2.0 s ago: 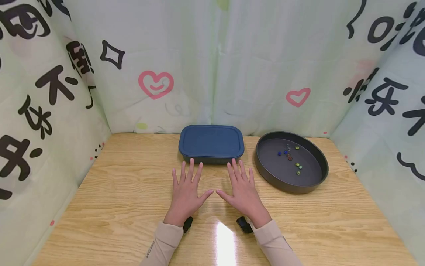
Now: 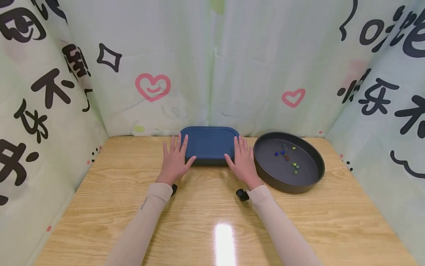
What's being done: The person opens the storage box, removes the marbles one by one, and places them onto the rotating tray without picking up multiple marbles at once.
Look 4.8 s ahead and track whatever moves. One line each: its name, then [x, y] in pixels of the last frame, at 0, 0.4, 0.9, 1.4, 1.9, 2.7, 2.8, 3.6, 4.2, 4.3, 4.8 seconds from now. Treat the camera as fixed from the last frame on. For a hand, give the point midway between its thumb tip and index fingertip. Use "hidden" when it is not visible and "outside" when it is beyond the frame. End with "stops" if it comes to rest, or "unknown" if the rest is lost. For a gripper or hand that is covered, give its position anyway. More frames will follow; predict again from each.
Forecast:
dark blue storage box: [210, 155] [210, 155] [210, 155] [209, 155] [209, 160] [207, 168] stops
dark blue box lid: [209, 143] [209, 143] [209, 143] [209, 144] [209, 148] [207, 157] [207, 158] stops
right hand: [235, 145] [236, 142] [237, 144] [237, 146] [238, 150] [239, 159] [238, 160] [218, 173] [217, 174] [219, 174] [213, 179]

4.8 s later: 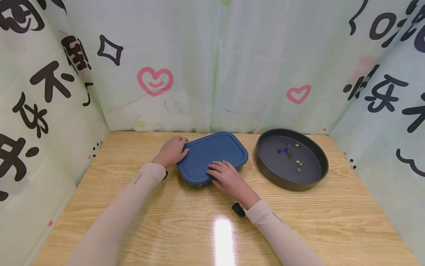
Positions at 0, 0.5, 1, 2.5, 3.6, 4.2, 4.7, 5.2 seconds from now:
dark blue storage box: [212, 167] [210, 166] [210, 169] [218, 171] [216, 176] [216, 174] [217, 169] [217, 169]
left hand: [194, 145] [189, 154] [190, 170] [225, 190] [222, 181] [223, 178] [218, 168] [212, 161]
right hand: [216, 175] [224, 175] [234, 169] [241, 169] [241, 168] [239, 167] stops

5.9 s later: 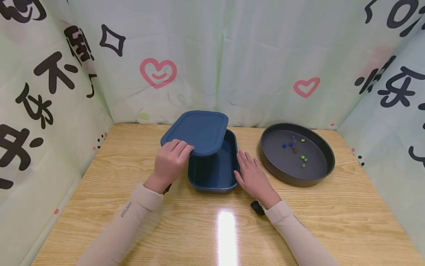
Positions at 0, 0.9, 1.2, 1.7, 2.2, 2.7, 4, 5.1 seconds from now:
dark blue box lid: [197, 132] [158, 133] [154, 136] [155, 139] [136, 133] [117, 138] [120, 154] [123, 155]
left hand: [197, 145] [157, 146] [150, 148] [149, 150] [132, 143] [107, 144] [107, 178] [166, 151]

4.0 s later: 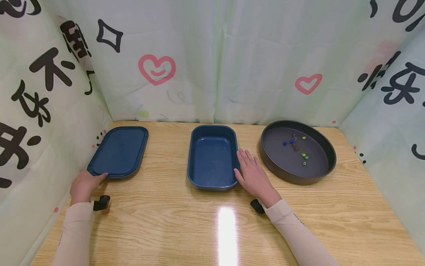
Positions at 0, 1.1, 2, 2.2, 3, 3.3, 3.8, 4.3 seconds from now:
left hand: [107, 176] [166, 149] [199, 150] [201, 150] stops

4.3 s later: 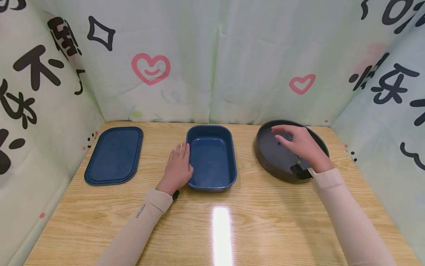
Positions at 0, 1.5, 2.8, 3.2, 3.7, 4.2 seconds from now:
right hand: [277, 134] [286, 134] [284, 142] stops

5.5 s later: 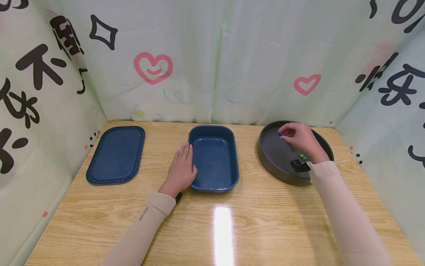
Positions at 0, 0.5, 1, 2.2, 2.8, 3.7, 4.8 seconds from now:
blue glass marble: [280, 134] [268, 134] [249, 132] [203, 135] [199, 140] [198, 146] [197, 148]
right hand: [283, 136] [272, 135] [252, 133] [208, 135] [204, 141] [205, 145] [216, 130]

